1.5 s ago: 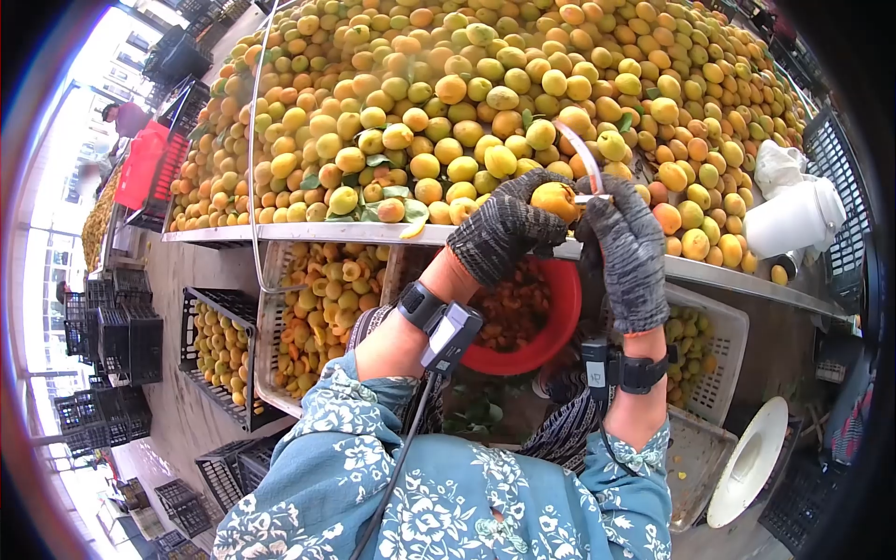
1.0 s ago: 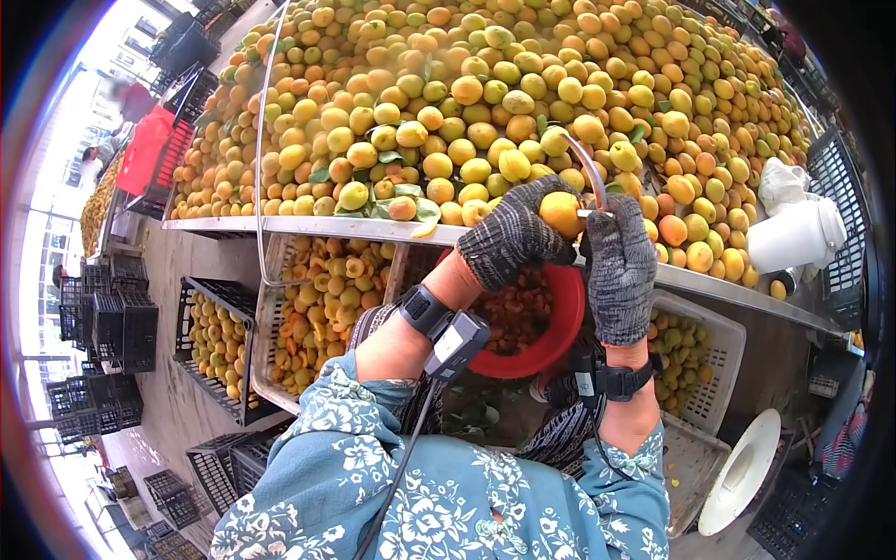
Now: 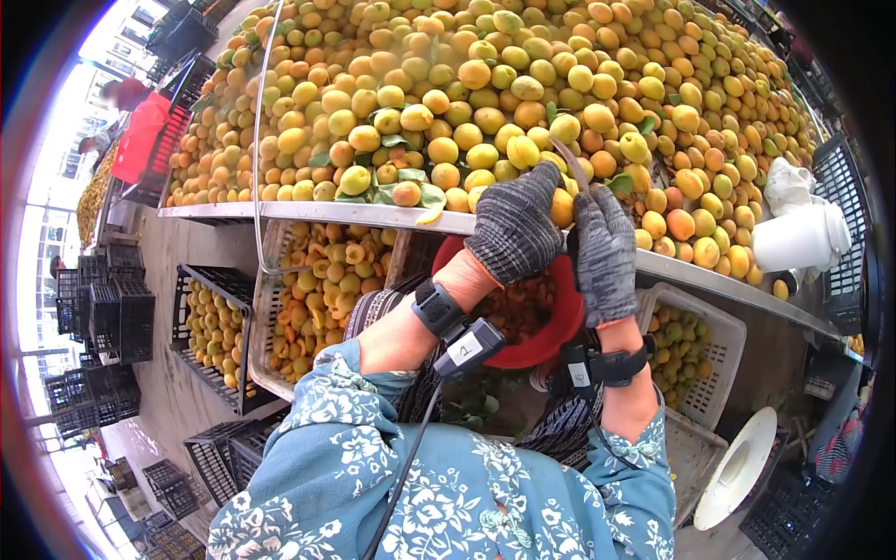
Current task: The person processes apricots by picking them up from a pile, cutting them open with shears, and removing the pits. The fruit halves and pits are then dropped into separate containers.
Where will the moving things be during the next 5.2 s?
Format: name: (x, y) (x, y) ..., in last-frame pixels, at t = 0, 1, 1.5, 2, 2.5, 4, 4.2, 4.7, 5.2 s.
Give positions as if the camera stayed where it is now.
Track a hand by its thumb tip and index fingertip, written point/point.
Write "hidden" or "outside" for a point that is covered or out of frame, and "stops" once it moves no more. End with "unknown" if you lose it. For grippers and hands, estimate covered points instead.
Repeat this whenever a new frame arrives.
curved knife with red handle: (584, 190) (601, 189) (653, 212) (635, 190) (627, 192) (596, 192) (599, 191) (577, 198) (593, 188)
yellow-orange apricot: (559, 207) (570, 199) (562, 187) (575, 199) (573, 198) (566, 165) (570, 169) (562, 161) (581, 169)
left hand: (562, 222)/(558, 188) (581, 237)/(583, 186) (579, 227)/(575, 173) (588, 240)/(594, 185) (587, 238)/(588, 191) (544, 148)/(569, 141) (551, 154)/(573, 152) (555, 159)/(564, 150) (577, 161)/(585, 153)
right hand: (581, 201)/(581, 201) (594, 200)/(598, 189) (677, 193)/(646, 194) (605, 197)/(610, 175) (603, 197)/(600, 193) (583, 204)/(584, 194) (583, 201)/(582, 194) (566, 209)/(562, 196) (584, 206)/(591, 195)

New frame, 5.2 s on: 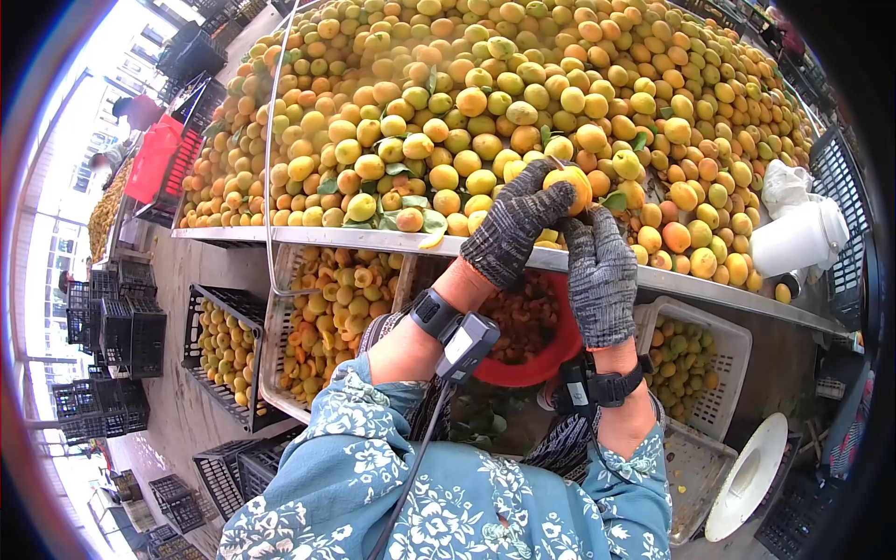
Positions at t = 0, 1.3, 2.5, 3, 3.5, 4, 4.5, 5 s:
curved knife with red handle: (582, 207) (645, 211) (659, 215) (619, 219) (590, 219) (596, 230) (692, 231) (724, 243)
yellow-orange apricot: (568, 190) (520, 180) (605, 230) (578, 221) (568, 233) (511, 207) hidden hidden
left hand: (564, 183)/(573, 174) (506, 156)/(530, 169) (595, 249)/(606, 224) (593, 249)/(585, 208) (574, 244)/(571, 221) (514, 233)/(518, 196) (339, 240)/(329, 211) (566, 220)/(563, 188)
right hand: (574, 225)/(581, 214) (615, 219)/(615, 210) (642, 230)/(625, 188) (586, 226)/(594, 213) (572, 230)/(582, 216) (577, 247)/(571, 239) (678, 210)/(671, 207) (707, 236)/(715, 238)

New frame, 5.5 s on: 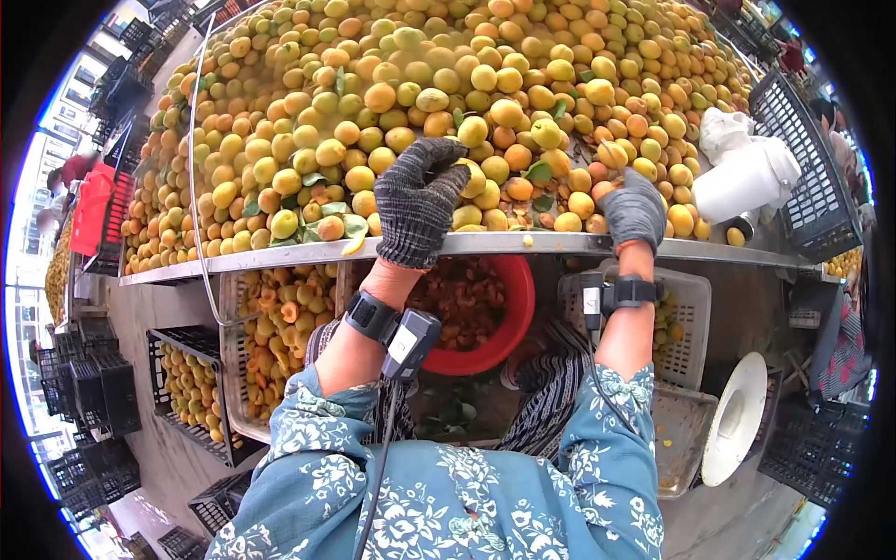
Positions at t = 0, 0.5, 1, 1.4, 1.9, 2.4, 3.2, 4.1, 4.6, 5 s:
curved knife with red handle: (624, 171) (547, 170) (545, 176) (512, 181) (496, 194) (498, 181) (496, 187) (480, 194) (492, 204) (546, 178)
reddish-orange apricot: (605, 193) (480, 187) (437, 156) (432, 151) (445, 153) (465, 168) (471, 158) (465, 178) (455, 174) (501, 197)
left hand: (467, 170)/(459, 149) (516, 225)/(511, 159) (477, 186)/(463, 147) (477, 173)/(456, 129) (448, 152)/(468, 131) (479, 162)/(481, 148) (460, 148)/(479, 141) (453, 158)/(475, 158) (438, 149)/(459, 164) (484, 162)/(508, 182)
right hand: (607, 188)/(615, 179) (525, 172)/(518, 177) (515, 179)/(511, 171) (506, 193)/(499, 198) (484, 207)/(489, 196) (486, 201)/(492, 185) (486, 195)/(490, 182) (472, 214)/(485, 196) (483, 220)/(480, 212) (506, 210)/(517, 157)

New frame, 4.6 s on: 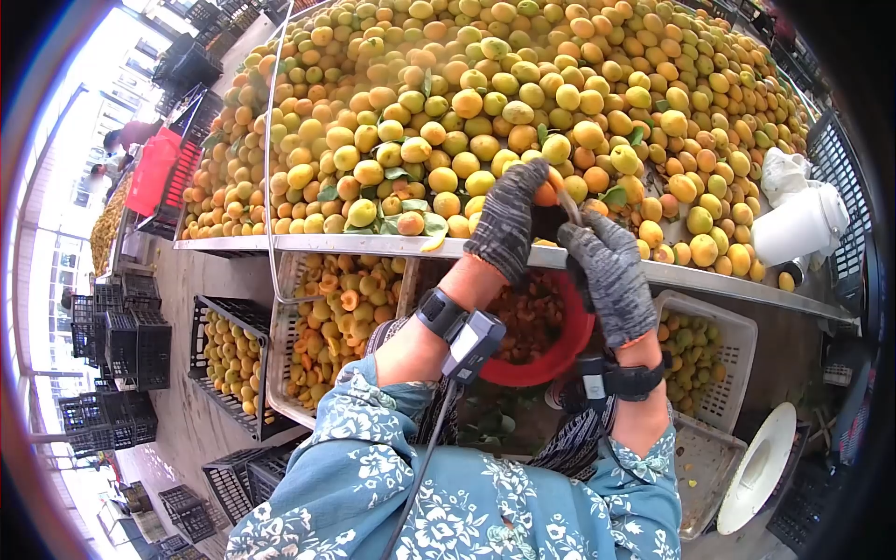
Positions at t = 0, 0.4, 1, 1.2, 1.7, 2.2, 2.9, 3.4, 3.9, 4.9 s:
curved knife with red handle: (575, 221) (630, 203) (643, 200) (649, 201) (661, 197) (646, 248) (714, 227) (736, 219) (713, 203) (603, 200)
reddish-orange apricot: (547, 188) (588, 216) (590, 216) (592, 217) (607, 210) (562, 197) (610, 248) (618, 258) (611, 256) (569, 224)
left hand: (529, 161)/(548, 178) (572, 180)/(591, 202) (581, 188)/(592, 215) (581, 189)/(598, 211) (586, 225)/(590, 208) (543, 170)/(582, 182) (617, 278)/(631, 242) (635, 301)/(642, 252) (624, 286)/(626, 235) (575, 229)/(574, 207)
right hand: (567, 236)/(562, 228) (592, 229)/(604, 179) (591, 228)/(595, 188) (600, 226)/(599, 189) (631, 213)/(616, 182) (687, 212)/(657, 179) (727, 197)/(706, 191) (717, 190)/(703, 190) (681, 189)/(676, 212) (578, 233)/(588, 215)

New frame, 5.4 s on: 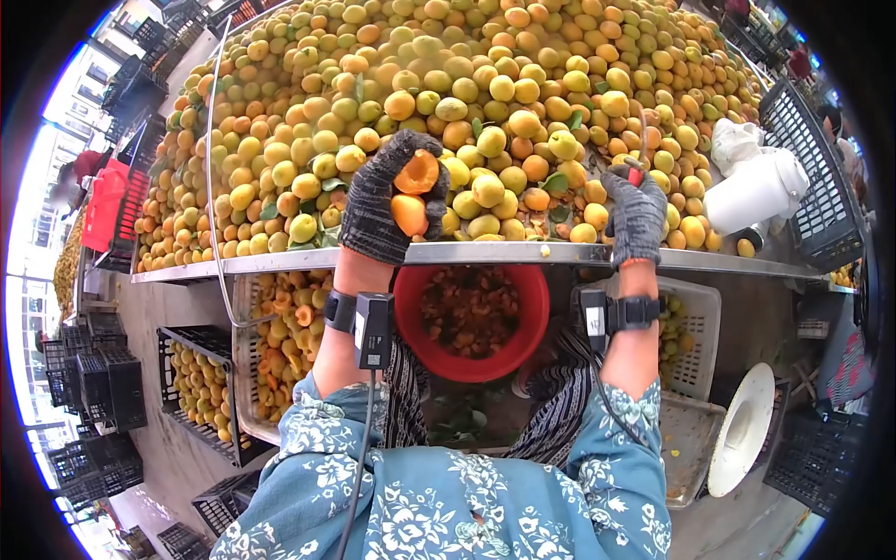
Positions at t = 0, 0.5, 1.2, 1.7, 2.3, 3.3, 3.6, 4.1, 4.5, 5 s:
curved knife with red handle: (638, 165) (586, 148) (609, 161) (568, 185) (512, 200) (484, 199) (480, 203) (479, 208) (499, 202) (496, 194)
reddish-orange apricot: (414, 182) (438, 191) (270, 339) hidden hidden hidden hidden hidden hidden hidden
yellow apricot: (623, 164) (601, 171) (566, 183) (506, 208) (441, 176) (460, 184) (459, 187) (443, 173) (471, 186) (479, 179)
left hand: (404, 142)/(429, 150) (436, 146)/(469, 166) (289, 306)/(289, 295) (504, 229)/(484, 178) (439, 177)/(458, 154) (448, 175)/(467, 165) (441, 167)/(467, 165) (425, 156)/(461, 162) (464, 174)/(479, 166) (453, 166)/(486, 166)
right hand: (604, 174)/(609, 174) (569, 177)/(589, 161) (582, 183)/(569, 163) (509, 228)/(514, 182) (515, 213)/(506, 213) (476, 216)/(483, 198) (477, 215)/(480, 194) (471, 222)/(480, 204) (483, 218)/(497, 203) (485, 210)/(496, 197)

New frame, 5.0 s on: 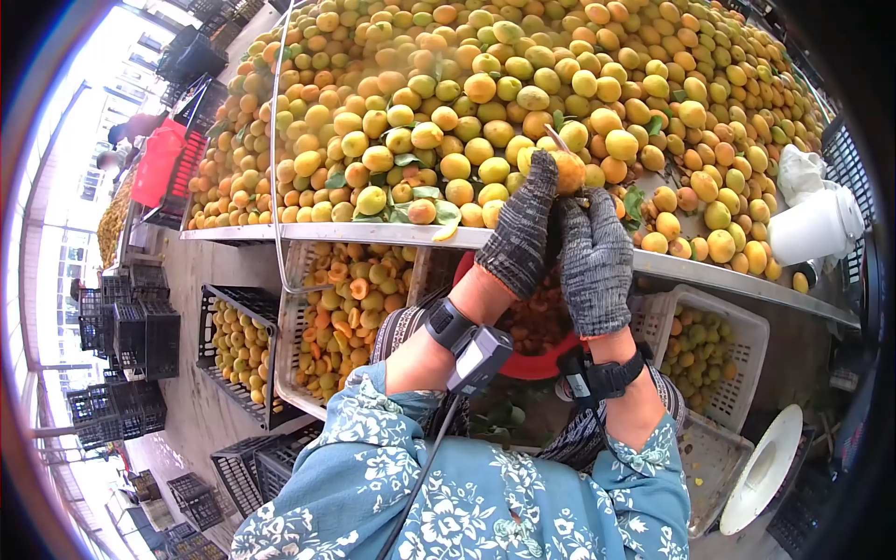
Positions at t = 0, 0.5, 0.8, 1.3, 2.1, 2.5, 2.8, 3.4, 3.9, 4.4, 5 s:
curved knife with red handle: (580, 190) (568, 207) (575, 206) (572, 206) (567, 208) (571, 205) (551, 201) (549, 212) (637, 183) (626, 191) (650, 188)
yellow apricot: (564, 172) (539, 167) (557, 172) (555, 182) (547, 182) (554, 176) (530, 178) (535, 187) (554, 192) (578, 225) (582, 216)
left hand: (541, 155)/(572, 160) (533, 156)/(543, 154) (538, 151)/(563, 160) (535, 158)/(556, 162) (569, 184)/(551, 170) (554, 175)/(561, 164) (525, 164)/(535, 155) (519, 160)/(537, 164) (538, 160)/(556, 172) (574, 190)/(594, 200) (577, 236)/(582, 187)
right hand: (569, 205)/(579, 193) (560, 218)/(575, 203) (566, 213)/(578, 195) (565, 216)/(578, 195) (558, 221)/(565, 201) (564, 217)/(579, 197) (548, 221)/(562, 198) (537, 220)/(544, 198) (600, 203)/(608, 183) (590, 207)/(586, 195) (620, 208)/(600, 179)

